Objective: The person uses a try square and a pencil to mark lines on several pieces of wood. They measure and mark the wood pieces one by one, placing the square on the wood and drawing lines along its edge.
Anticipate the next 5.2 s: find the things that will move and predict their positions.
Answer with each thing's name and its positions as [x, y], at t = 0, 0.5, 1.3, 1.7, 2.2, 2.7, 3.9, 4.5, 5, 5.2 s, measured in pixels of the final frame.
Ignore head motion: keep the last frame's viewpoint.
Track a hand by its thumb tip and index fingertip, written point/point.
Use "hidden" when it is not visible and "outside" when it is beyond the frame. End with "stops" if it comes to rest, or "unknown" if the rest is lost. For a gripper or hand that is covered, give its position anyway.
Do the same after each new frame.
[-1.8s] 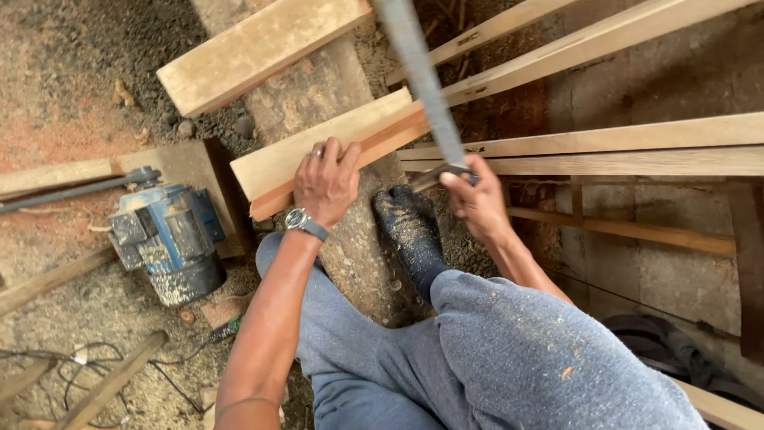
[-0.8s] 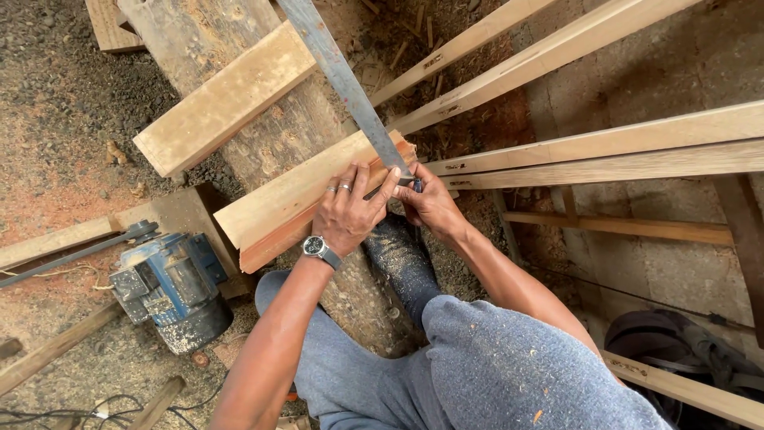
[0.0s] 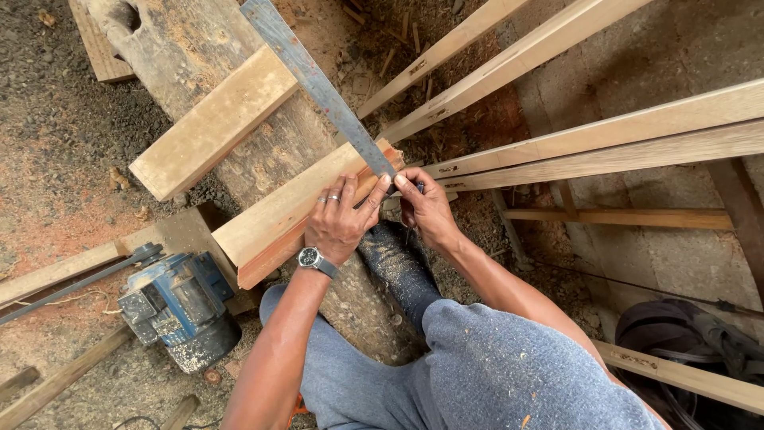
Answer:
metal try square: [335, 107] [335, 109] [338, 108] [337, 109] [337, 113] [398, 104] [436, 117] [423, 121] [424, 108] [414, 107]
dark blue pen: [420, 188] [420, 189] [439, 176] [425, 187] [457, 197] [445, 199] [474, 214] [464, 207] [465, 222] [466, 228]
red-striped wood block: [318, 225] [317, 226] [314, 225] [313, 225] [305, 226] [321, 219] [241, 217] [190, 131] [177, 152] [177, 152]
pale wood block: [290, 203] [290, 203] [290, 203] [290, 203] [290, 203] [290, 203] [290, 203] [290, 203] [306, 207] [318, 201]
left hand: [377, 201]/[388, 176] [377, 201]/[388, 177] [378, 200]/[388, 177] [376, 200]/[388, 176] [372, 204]/[381, 178] [350, 205]/[335, 168] [308, 198]/[248, 166] [245, 134]/[202, 99] [323, 219]/[295, 192] [338, 217]/[302, 181]
right hand: [399, 178]/[395, 180] [399, 179]/[395, 181] [456, 168]/[432, 161] [426, 188]/[415, 175] [436, 177]/[424, 189] [431, 176]/[431, 180] [465, 185]/[468, 195] [456, 182]/[455, 193] [450, 182]/[457, 191] [448, 182]/[455, 190]

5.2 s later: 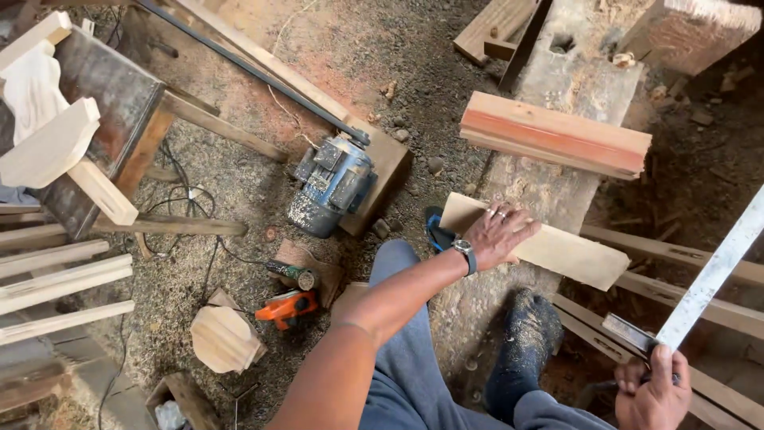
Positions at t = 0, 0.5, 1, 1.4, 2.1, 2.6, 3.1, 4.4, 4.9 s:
metal try square: [710, 277] [721, 282] [701, 295] [699, 301] [693, 300] [673, 291] [702, 306] [629, 256] [612, 271]
dark blue pen: [634, 384] [621, 393] [666, 384] [670, 384] [639, 381] [647, 366] [661, 382] [619, 343] [594, 347]
pale wood block: [534, 241] [530, 254] [521, 253] [527, 238] [529, 224] [548, 235] [556, 253] [539, 256] [561, 284]
left hand: [516, 263]/[541, 220] [514, 254]/[533, 239] [422, 231]/[435, 216] [458, 218]/[453, 208] [458, 187]/[451, 192] [536, 261]/[546, 209] [544, 233]/[548, 237] [536, 281]/[563, 258] [557, 332]/[598, 279]
right hand: [664, 343]/[655, 354] [664, 350]/[661, 365] [658, 355]/[654, 355] [663, 355]/[654, 353] [658, 355]/[651, 351] [639, 340]/[634, 339] [657, 355]/[648, 353] [613, 320]/[607, 315] [588, 324]/[580, 325]

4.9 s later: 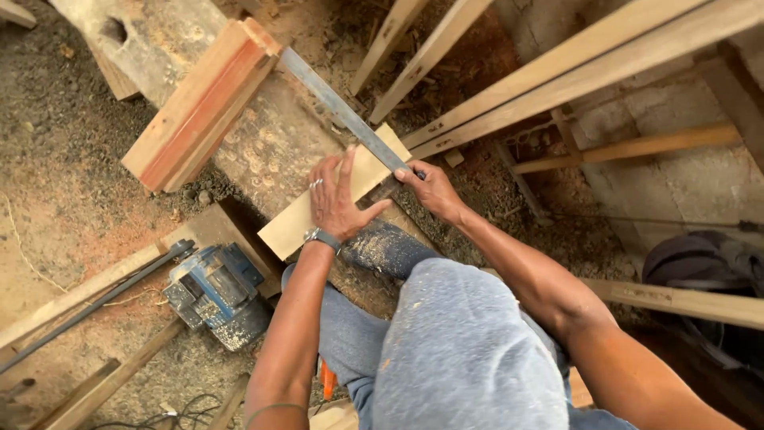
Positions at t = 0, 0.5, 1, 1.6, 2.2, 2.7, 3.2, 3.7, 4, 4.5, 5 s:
metal try square: [356, 123] [366, 119] [364, 114] [364, 113] [360, 113] [353, 109] [358, 112] [359, 106] [357, 107] [391, 56] [330, 97]
dark blue pen: [419, 174] [428, 176] [425, 175] [425, 174] [456, 173] [387, 129] [426, 169] [413, 173] hidden hidden hidden
pale wood block: [334, 191] [338, 189] [339, 186] [341, 184] [332, 192] [329, 196] [329, 194] [344, 179] [337, 180] [323, 172] [305, 194]
left hand: [389, 203]/[352, 147] [394, 188]/[388, 150] [395, 188]/[393, 150] [396, 187]/[395, 150] [393, 191]/[388, 152] [391, 194]/[384, 150] [392, 194]/[386, 148] [397, 183]/[388, 146] [388, 190]/[343, 133] [330, 166]/[341, 140] [357, 175]/[333, 129]
right hand: [395, 171]/[397, 175] [404, 174]/[406, 173] [404, 164]/[404, 166] [404, 163]/[403, 166] [467, 133]/[447, 141] [375, 113]/[377, 125] [408, 147]/[416, 167] [407, 155]/[409, 162] [404, 156]/[411, 159] [430, 144]/[433, 136] [383, 160]/[382, 157]

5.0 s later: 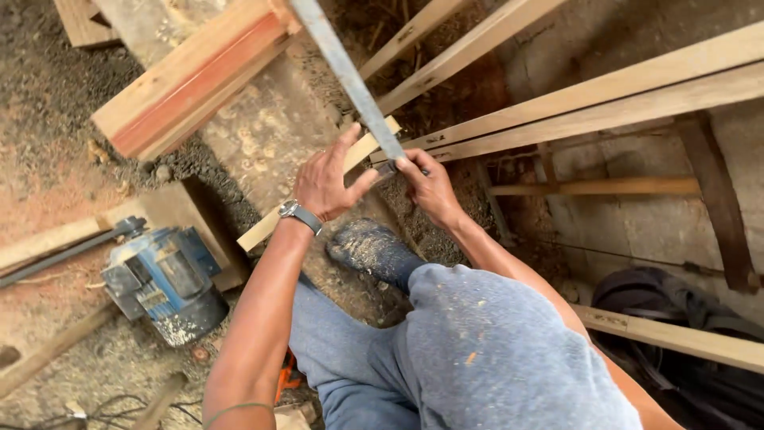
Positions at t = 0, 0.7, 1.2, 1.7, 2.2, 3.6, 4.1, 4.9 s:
metal try square: [356, 90] [359, 83] [355, 79] [356, 83] [354, 85] [462, 104] [436, 121] [365, 164]
dark blue pen: hidden [420, 154] [418, 155] [447, 157] [423, 121] [480, 211] hidden hidden
pale wood block: [319, 184] [333, 173] [334, 174] [328, 176] [315, 182] [167, 110] [292, 181] [315, 181]
left hand: [376, 172]/[358, 122] [380, 167]/[385, 134] [383, 166]/[388, 133] [382, 169]/[385, 137] [384, 166]/[385, 130] [246, 152]/[200, 127] [340, 175]/[308, 145] [340, 187]/[332, 144]
right hand: [399, 161]/[397, 158] [398, 137]/[396, 138] [399, 135]/[394, 139] [463, 122]/[443, 127] [413, 107]/[407, 115] [492, 166]/[487, 175] [469, 168]/[461, 181] [373, 138]/[380, 163]

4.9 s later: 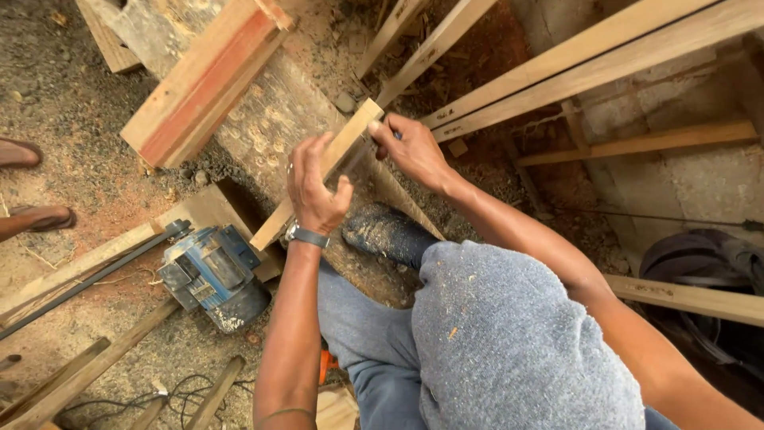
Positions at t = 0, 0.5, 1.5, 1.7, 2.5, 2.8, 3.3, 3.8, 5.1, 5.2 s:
metal try square: [362, 153] [369, 129] [378, 121] [378, 121] [382, 122] [378, 122] [381, 143] [361, 121] [369, 112] [370, 112]
dark blue pen: hidden [417, 136] [434, 158] [427, 134] [415, 132] [414, 126] [453, 135] [433, 147] [420, 129] [418, 127]
pale wood block: [316, 174] [322, 171] [335, 169] [335, 168] [340, 167] [337, 167] [329, 169] [310, 148] [320, 149] [320, 148]
left hand: [343, 178]/[329, 137] [355, 146]/[342, 150] [358, 138]/[350, 135] [359, 138]/[350, 135] [366, 136]/[357, 132] [363, 135]/[353, 132] [359, 155]/[348, 152] [337, 124]/[329, 125] [353, 129]/[344, 125] [352, 129]/[344, 124]
right hand: [366, 126]/[379, 150] [391, 125]/[397, 144] [440, 149]/[438, 150] [438, 151]/[437, 142] [424, 143]/[420, 141] [436, 135]/[429, 133] [481, 125]/[473, 122] [456, 132]/[450, 134] [435, 141]/[431, 133] [430, 136]/[426, 128]

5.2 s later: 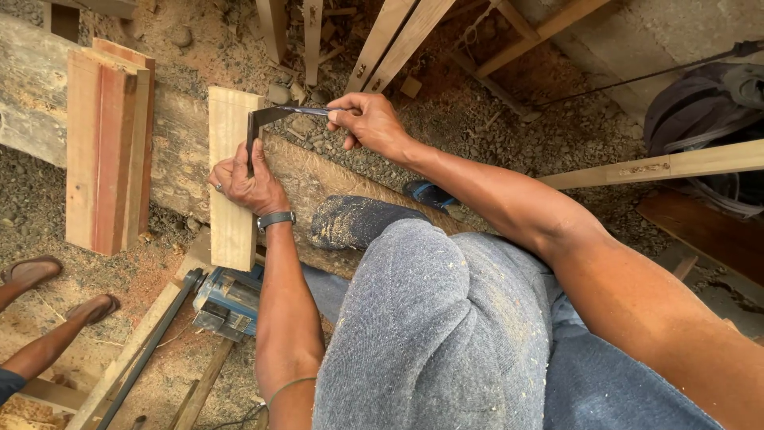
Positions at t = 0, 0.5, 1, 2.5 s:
metal try square: [265, 116] [263, 117] [286, 147] [291, 79]
dark blue pen: [316, 111] [295, 109] [370, 138] [365, 131]
pale wood block: [234, 178] [234, 179] [218, 192] [47, 166]
left hand: [257, 142]/[246, 142] [258, 141]/[247, 142] [285, 169]/[273, 169] [99, 180]/[38, 165]
right hand: [332, 116]/[327, 107] [310, 114]/[304, 109] [366, 100]/[359, 108] [333, 131]/[330, 123]

